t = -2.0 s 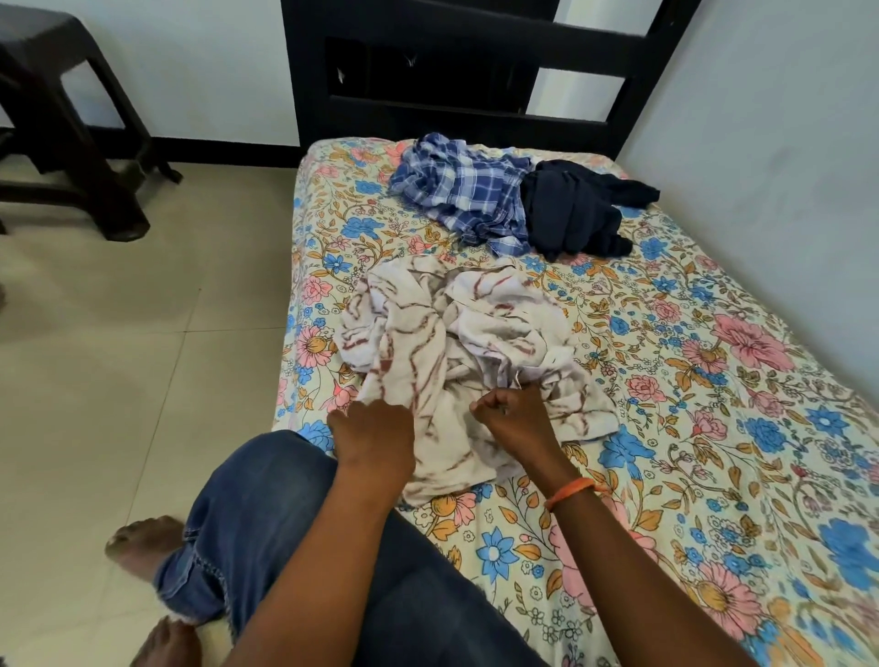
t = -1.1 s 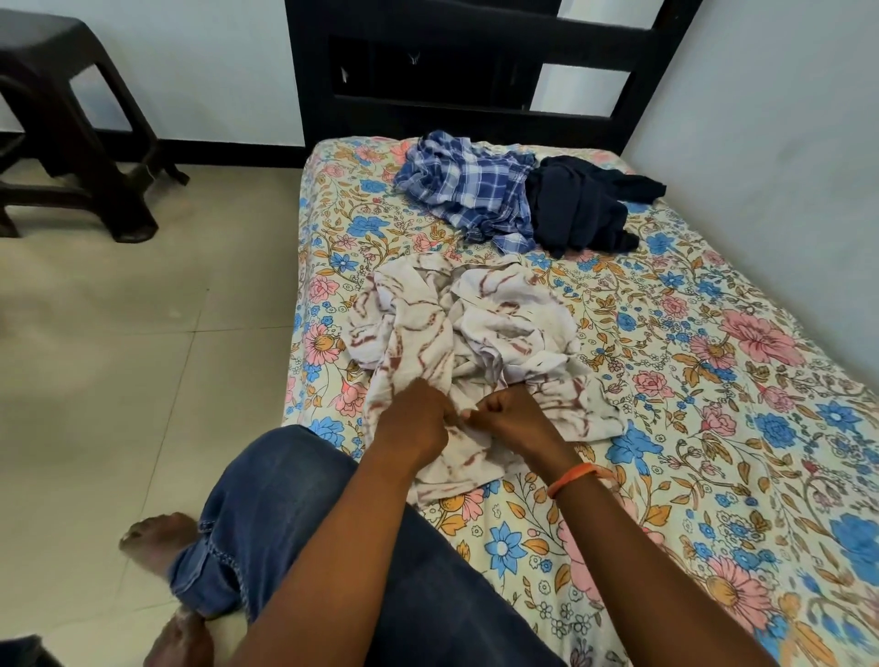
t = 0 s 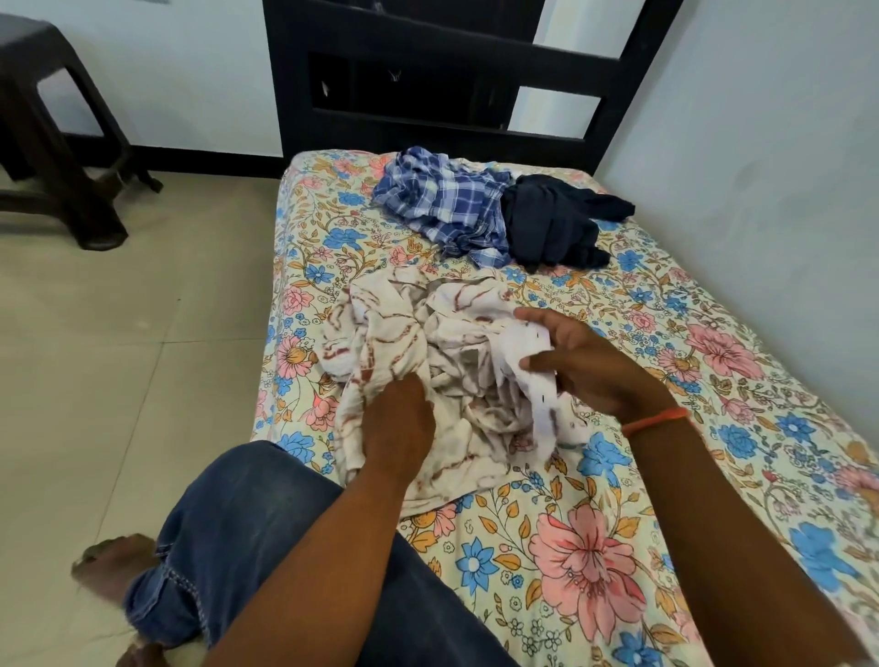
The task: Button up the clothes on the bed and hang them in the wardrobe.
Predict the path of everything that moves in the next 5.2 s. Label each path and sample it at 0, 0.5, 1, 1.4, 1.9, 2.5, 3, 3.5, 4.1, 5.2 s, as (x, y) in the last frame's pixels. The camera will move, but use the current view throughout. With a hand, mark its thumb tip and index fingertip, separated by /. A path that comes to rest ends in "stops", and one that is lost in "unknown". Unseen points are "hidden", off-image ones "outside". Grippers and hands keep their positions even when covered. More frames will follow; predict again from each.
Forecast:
left hand: (423, 394)/(417, 395) (428, 393)/(428, 404) (418, 391)/(419, 384) (418, 415)/(425, 408) (425, 391)/(420, 402) (452, 397)/(455, 401) (444, 407)/(453, 413) (450, 404)/(456, 412) (448, 403)/(455, 407) (454, 403)/(450, 408)
right hand: (523, 368)/(512, 320) (490, 390)/(535, 343) (450, 378)/(473, 393) (481, 378)/(479, 383) (494, 398)/(490, 393) (467, 394)/(465, 393) (458, 411)/(455, 415) (464, 409)/(457, 410) (457, 418)/(450, 413) (452, 417)/(455, 411)

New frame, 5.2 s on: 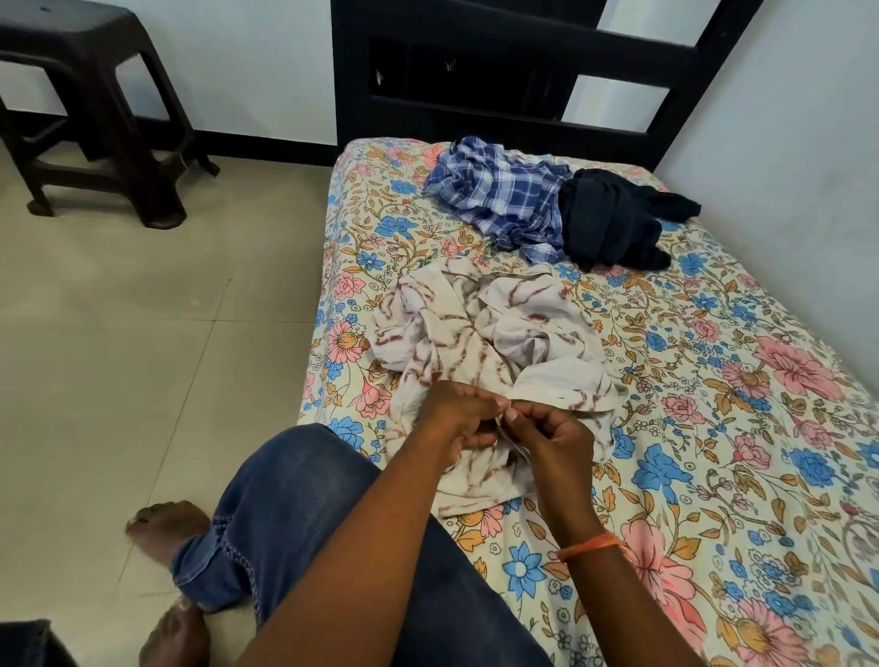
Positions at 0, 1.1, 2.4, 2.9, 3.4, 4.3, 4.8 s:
left hand: (509, 401)/(504, 405) (492, 425)/(484, 433) (471, 376)/(481, 388) (490, 374)/(493, 387) (486, 373)/(498, 381) (498, 379)/(508, 379) (493, 380)/(505, 400)
right hand: (506, 415)/(508, 410) (538, 392)/(535, 397) (569, 391)/(566, 396) (543, 374)/(537, 377) (504, 375)/(505, 376) (514, 390)/(509, 391) (506, 391)/(506, 390)

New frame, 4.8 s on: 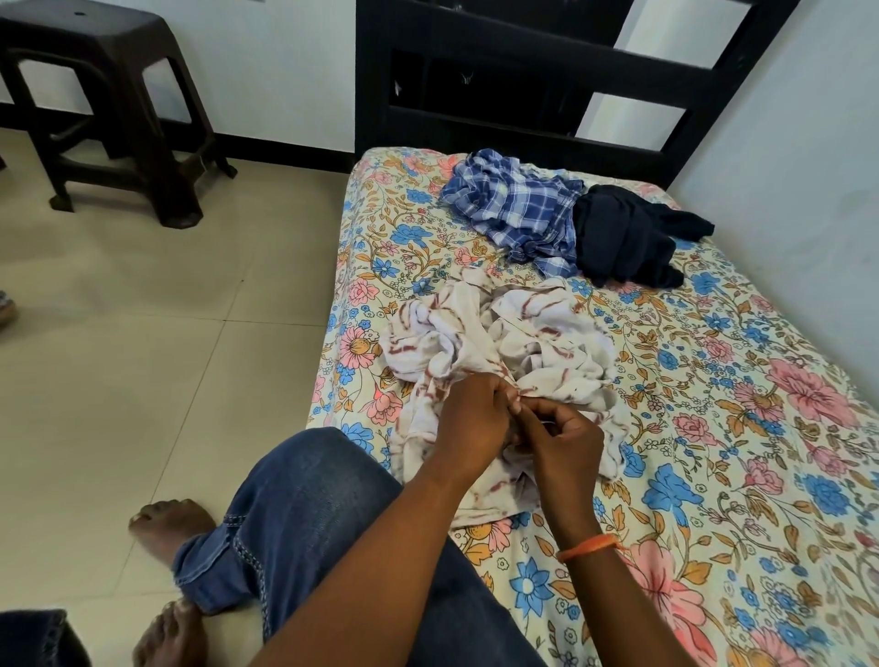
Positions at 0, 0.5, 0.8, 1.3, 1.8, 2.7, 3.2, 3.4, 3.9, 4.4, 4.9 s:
left hand: (505, 391)/(517, 413) (501, 385)/(508, 404) (498, 402)/(501, 412) (502, 404)/(507, 404) (510, 389)/(512, 406) (492, 405)/(495, 383) (483, 384)/(486, 384) (475, 384)/(482, 389) (490, 380)/(506, 388) (515, 382)/(521, 397) (505, 381)/(518, 394)
right hand: (518, 403)/(518, 402) (516, 404)/(511, 402) (510, 404)/(510, 406) (512, 412)/(511, 406) (516, 404)/(515, 400) (537, 404)/(560, 401) (564, 423)/(554, 420) (547, 422)/(542, 423) (568, 390)/(559, 396) (537, 388)/(538, 382) (521, 395)/(521, 378)

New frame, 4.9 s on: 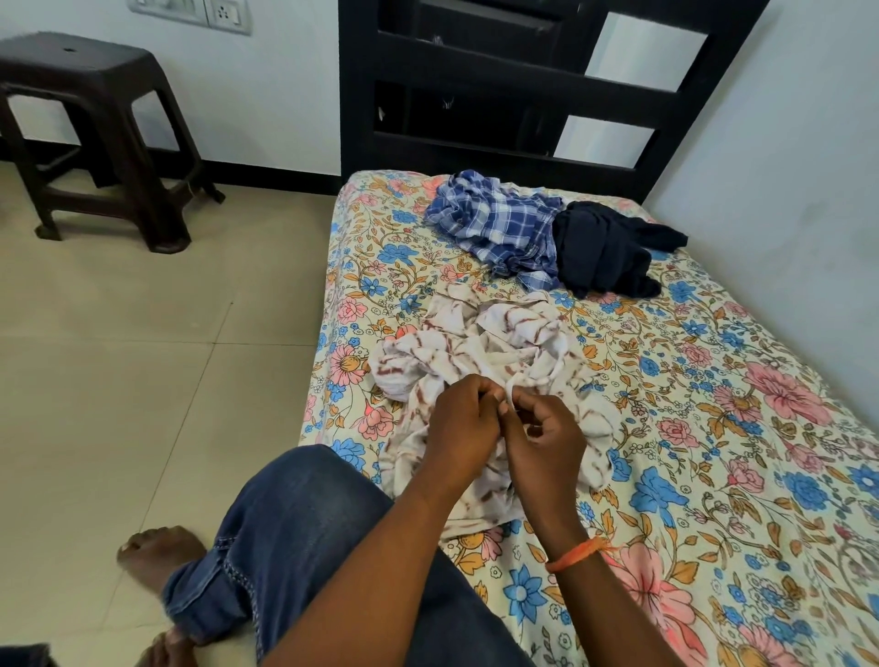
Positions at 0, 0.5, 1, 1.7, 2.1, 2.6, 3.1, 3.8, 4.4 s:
left hand: (492, 392)/(504, 404) (497, 390)/(509, 408) (489, 396)/(502, 416) (487, 389)/(497, 408) (491, 399)/(490, 421) (495, 441)/(493, 436) (515, 466)/(534, 425) (486, 404)/(475, 417) (461, 405)/(464, 398)
right hand: (507, 405)/(506, 388) (508, 402)/(513, 395) (504, 408)/(510, 400) (501, 407)/(506, 401) (509, 404)/(516, 405) (536, 373)/(563, 375) (569, 404)/(586, 393) (539, 440)/(546, 426) (543, 428)/(550, 419)

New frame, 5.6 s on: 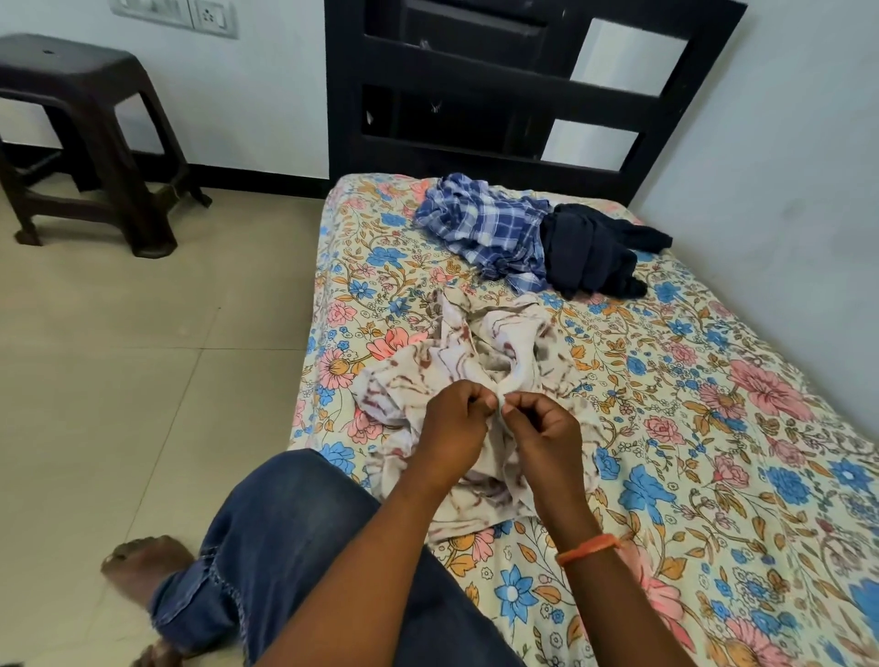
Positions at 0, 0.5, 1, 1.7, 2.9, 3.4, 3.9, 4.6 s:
left hand: (482, 398)/(494, 406) (485, 400)/(494, 413) (480, 395)/(491, 406) (488, 405)/(493, 421) (485, 412)/(480, 436) (502, 442)/(512, 450) (492, 388)/(491, 375) (492, 394)/(494, 399)
right hand: (506, 406)/(503, 401) (506, 409)/(500, 408) (507, 414)/(497, 399) (493, 418)/(498, 413) (519, 427)/(519, 416) (492, 387)/(516, 371) (536, 391)/(534, 389) (529, 400)/(531, 387)

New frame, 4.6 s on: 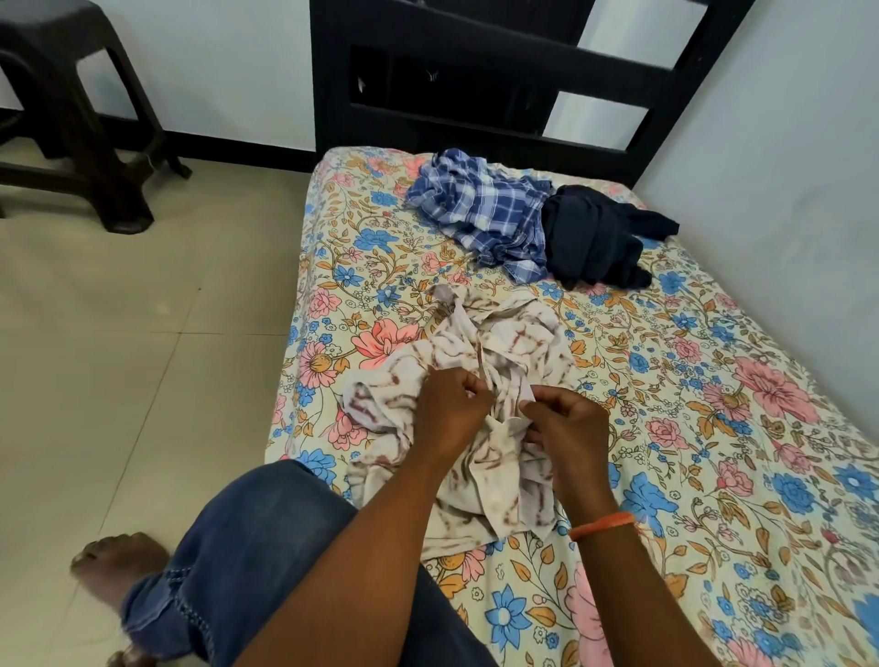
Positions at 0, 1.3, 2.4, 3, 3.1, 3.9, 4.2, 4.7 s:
left hand: (486, 396)/(487, 402) (485, 399)/(490, 414) (491, 394)/(492, 421) (476, 410)/(480, 415) (478, 412)/(479, 420) (482, 407)/(487, 419) (491, 414)/(491, 419) (479, 385)/(478, 377)
right hand: (525, 404)/(528, 390) (506, 403)/(519, 382) (495, 411)/(520, 390) (479, 420)/(512, 394) (479, 423)/(507, 398) (488, 414)/(500, 401) (531, 385)/(536, 377) (509, 387)/(510, 388)

